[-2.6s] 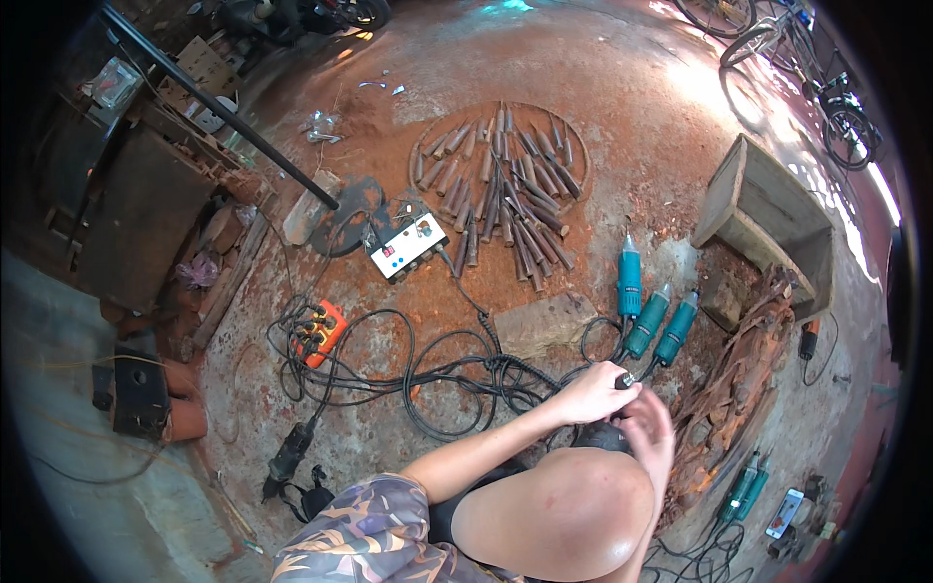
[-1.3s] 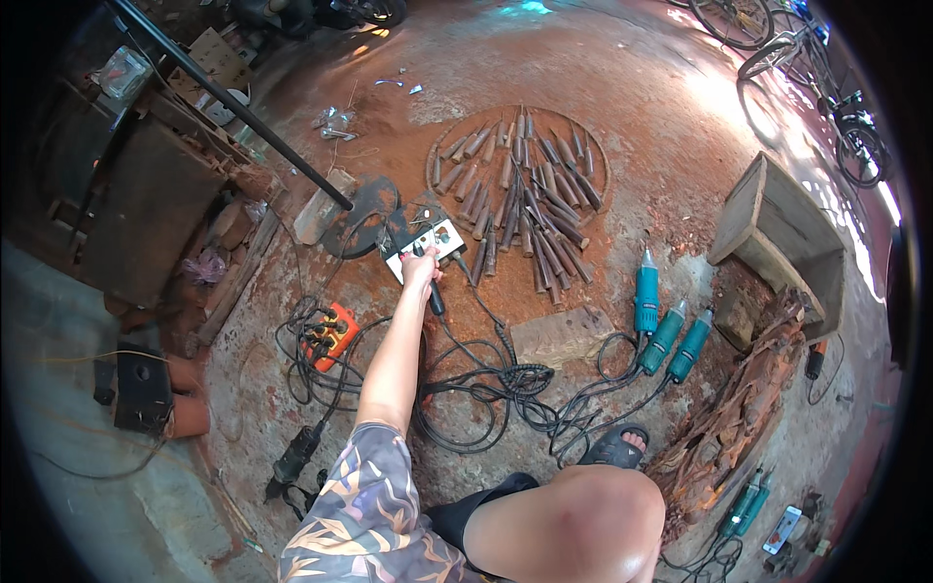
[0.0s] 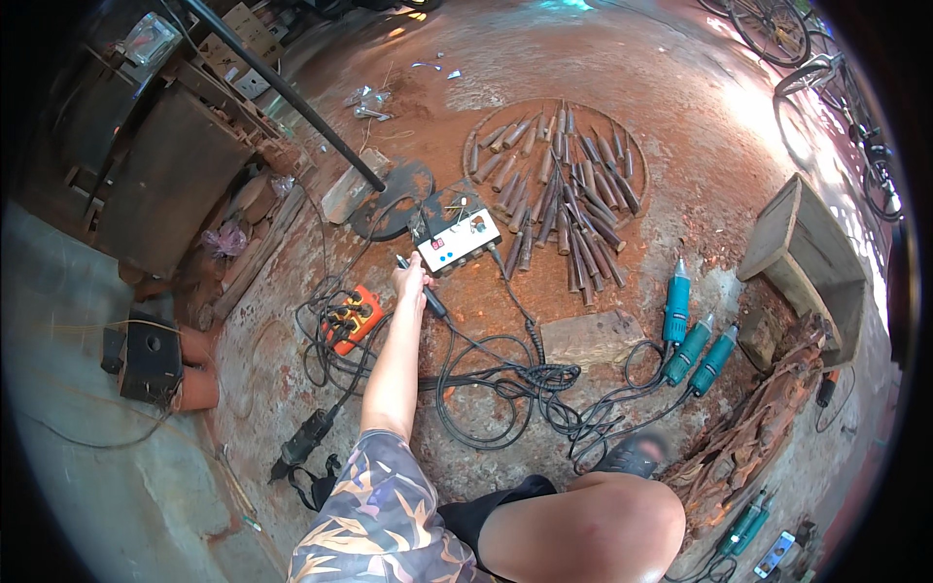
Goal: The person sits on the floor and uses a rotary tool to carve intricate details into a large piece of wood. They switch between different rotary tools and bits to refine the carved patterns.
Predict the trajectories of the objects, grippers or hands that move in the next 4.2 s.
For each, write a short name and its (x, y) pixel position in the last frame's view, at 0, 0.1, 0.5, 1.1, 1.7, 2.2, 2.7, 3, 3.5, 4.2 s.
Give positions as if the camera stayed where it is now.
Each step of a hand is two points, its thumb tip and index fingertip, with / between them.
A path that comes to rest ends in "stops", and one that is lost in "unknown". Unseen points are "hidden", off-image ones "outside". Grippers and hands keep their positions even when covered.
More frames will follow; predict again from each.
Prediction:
black rotary tool handpiece: (427, 294) (420, 291) (422, 283) (503, 349) (660, 433) (718, 453) (703, 457) (680, 438) (671, 438) (666, 483)
thin metal carving bit: hidden hidden hidden hidden hidden hidden hidden hidden (524, 215) (723, 413)
left hand: (415, 249)/(419, 259) (409, 249)/(411, 256) (415, 243)/(417, 245) (509, 299)/(513, 303) (694, 411)/(694, 412) (471, 248)/(471, 243) (444, 192)/(452, 185) (443, 200)/(448, 194) (514, 229)/(517, 208) (721, 414)/(726, 407)
right hand: (627, 545)/(617, 538) (628, 544)/(618, 537) (621, 539)/(615, 529) (619, 532)/(621, 519) (639, 455)/(651, 430) (690, 461)/(692, 450) (679, 461)/(681, 450) (655, 447)/(657, 440) (643, 449)/(648, 439) (636, 492)/(652, 472)

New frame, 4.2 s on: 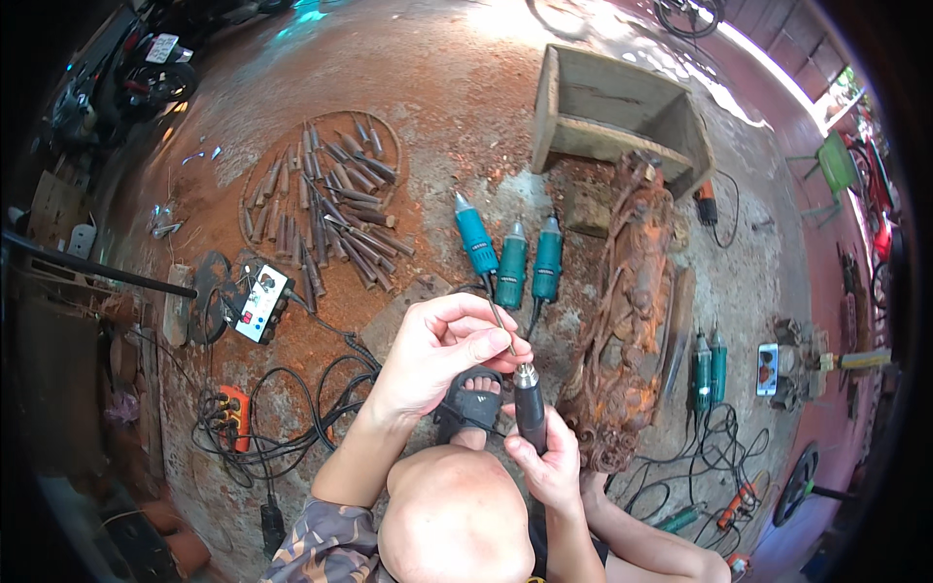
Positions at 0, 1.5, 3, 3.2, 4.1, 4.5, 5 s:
black rotary tool handpiece: (531, 414) (532, 407) (525, 402) (529, 406) (543, 398) (536, 389) (544, 381)
thin metal carving bit: (503, 329) (496, 334) (500, 329) (502, 331) (546, 326) (538, 317) (544, 311)
left hand: (496, 332)/(506, 320) (493, 313)/(494, 311) (499, 310)/(498, 307) (505, 322)/(500, 314) (554, 382)/(561, 352) (550, 368)/(549, 341) (546, 348)/(550, 335)
right hand: (497, 441)/(509, 411) (523, 437)/(536, 402) (516, 432)/(522, 401) (519, 436)/(523, 405) (524, 419)/(508, 415) (518, 410)/(520, 398) (534, 405)/(521, 391)

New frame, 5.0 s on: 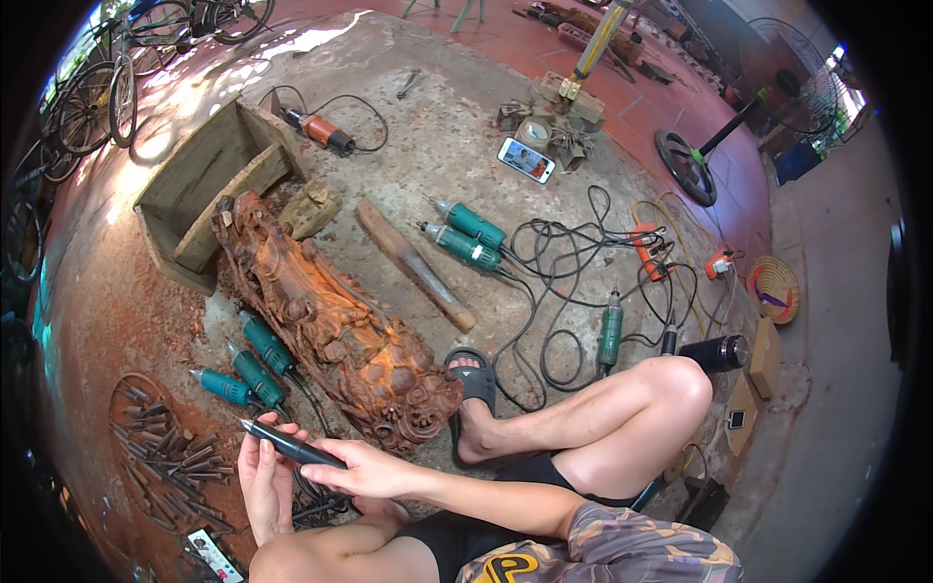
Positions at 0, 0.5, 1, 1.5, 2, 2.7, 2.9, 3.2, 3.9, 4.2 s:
black rotary tool handpiece: (296, 449) (358, 462) (324, 450) (462, 354) (536, 423) (552, 422) (534, 435) (519, 439) (510, 435) (506, 433)
thin metal carving bit: (236, 420) hidden hidden hidden (455, 384) (479, 397) (464, 415) (451, 424) (445, 423) (443, 424)
left hand: (259, 439)/(264, 421) (309, 443)/(317, 422) (274, 450)/(289, 431) (270, 561)/(260, 560) (267, 548)/(263, 549) (420, 491)/(426, 485) (505, 443)/(516, 423) (475, 424)/(501, 415) (457, 419)/(488, 407) (456, 421)/(481, 409)
right hand: (306, 471)/(302, 465) (329, 473)/(316, 422) (320, 455)/(296, 402) (449, 369)/(437, 310) (523, 438)/(506, 386) (545, 435)/(520, 399) (531, 453)/(505, 415) (494, 450)/(486, 423) (487, 445)/(471, 417) (484, 443)/(468, 417)

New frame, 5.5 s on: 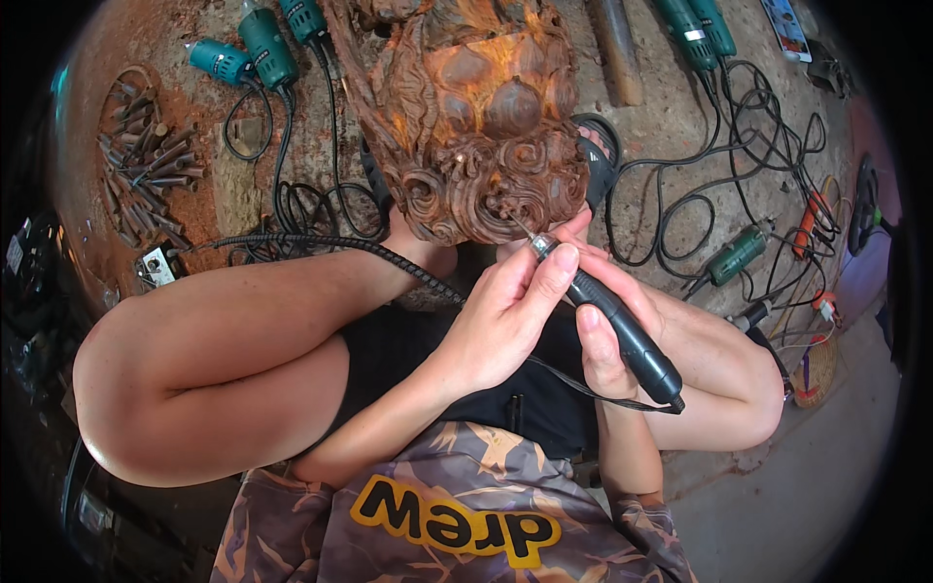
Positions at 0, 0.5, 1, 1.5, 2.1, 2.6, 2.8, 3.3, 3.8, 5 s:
black rotary tool handpiece: (615, 319) (587, 368) (589, 371) (570, 337) (613, 392) (639, 421) (650, 418) (645, 384) (575, 374) (569, 341)
thin metal carving bit: (525, 229) (524, 242) (521, 234) (502, 215) (568, 244) (647, 287) (668, 294) (653, 241) (605, 230) (596, 205)
large carved wooden statue: (466, 73) (466, 73) (466, 73) (466, 73) (466, 73) outside outside outside (534, 9) (534, 9)
left hand: (563, 248)/(594, 247) (547, 274)/(593, 252) (534, 261)/(577, 236) unknown
right hand: (579, 314)/(575, 248) (535, 351)/(562, 278) (529, 331)/(555, 259) (518, 313)/(554, 238) (568, 382)/(612, 298) (607, 404)/(646, 346) (633, 396)/(666, 340) (618, 348)/(656, 296) (551, 332)/(618, 284) (562, 278)/(612, 239)

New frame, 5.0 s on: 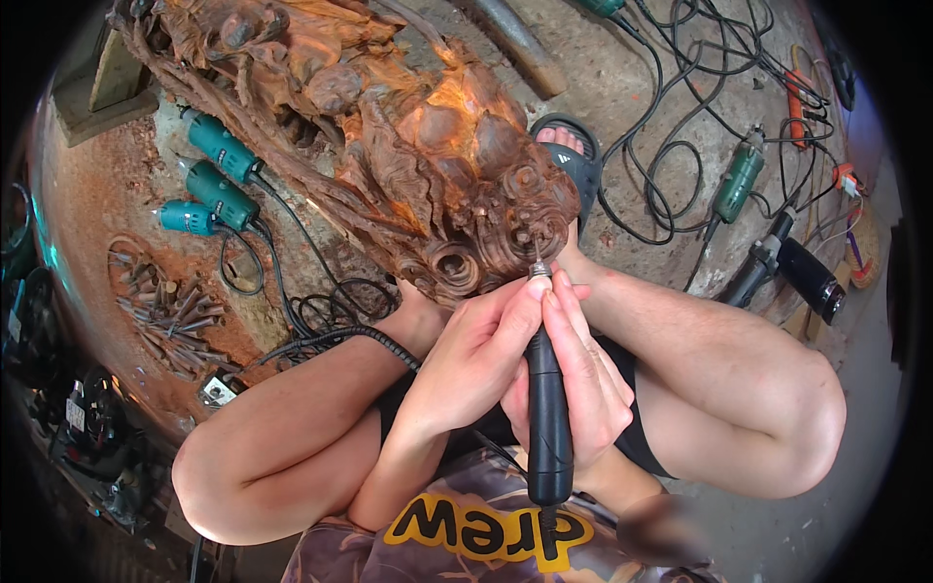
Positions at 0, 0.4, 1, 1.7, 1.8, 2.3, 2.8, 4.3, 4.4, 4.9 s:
black rotary tool handpiece: (547, 394) (547, 394) (544, 394) (547, 389) (548, 388) (551, 394) (635, 363) (571, 387) stops
thin metal carving bit: (536, 252) (534, 252) (532, 254) (531, 252) (529, 254) (532, 260) (565, 254) (509, 281) stops
left hand: (534, 284)/(572, 284) (532, 284)/(571, 289) (527, 283)/(567, 290) (527, 277)/(568, 290) (528, 279)/(564, 291) (538, 295)/(564, 295) (562, 303)/(562, 276) (533, 314)/(549, 263) stops
right hand: (519, 345)/(556, 289) (511, 351)/(556, 287) (527, 337)/(550, 288) (525, 336)/(548, 286) (526, 341)/(548, 290) (525, 357)/(548, 301) (607, 384)/(614, 295) (537, 392)/(549, 303) (532, 389)/(543, 305) (523, 382)/(536, 309)

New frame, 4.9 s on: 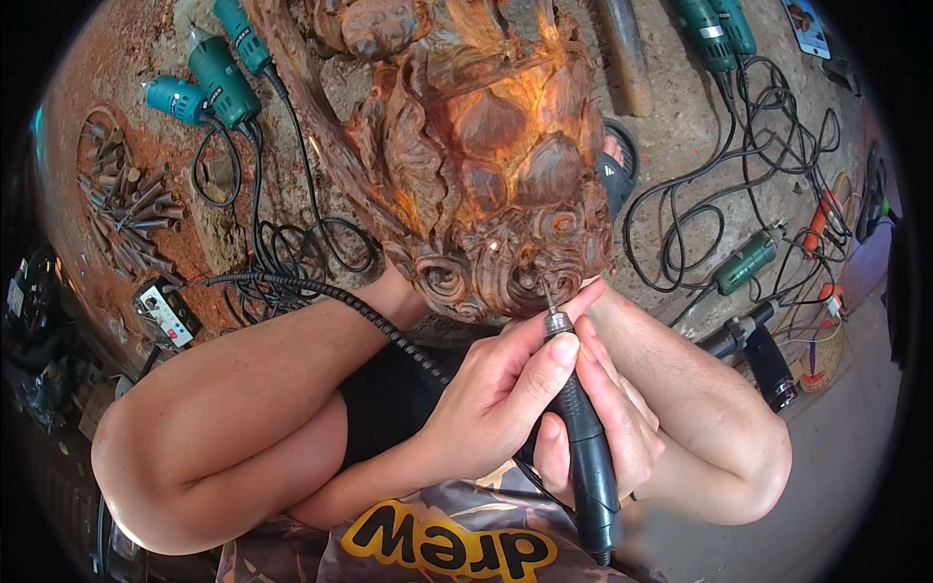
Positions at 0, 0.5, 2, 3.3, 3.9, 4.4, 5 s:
black rotary tool handpiece: (583, 429) (564, 462) (566, 431) (586, 429) (602, 421) (598, 422) (569, 430)
thin metal carving bit: (550, 296) (527, 310) (540, 298) (554, 300) stops
left hand: (568, 338)/(589, 283) (535, 347)/(571, 352) (549, 331)/(581, 292) (564, 334)/(597, 338) (573, 333)/(590, 301) (563, 332)/(591, 334) (562, 330)/(585, 339)
right hand: (540, 411)/(582, 340) (530, 414)/(565, 363) (527, 395)/(568, 341) (544, 412)/(585, 343) (552, 402)/(582, 328) (553, 407)/(582, 334) (534, 399)/(574, 346)

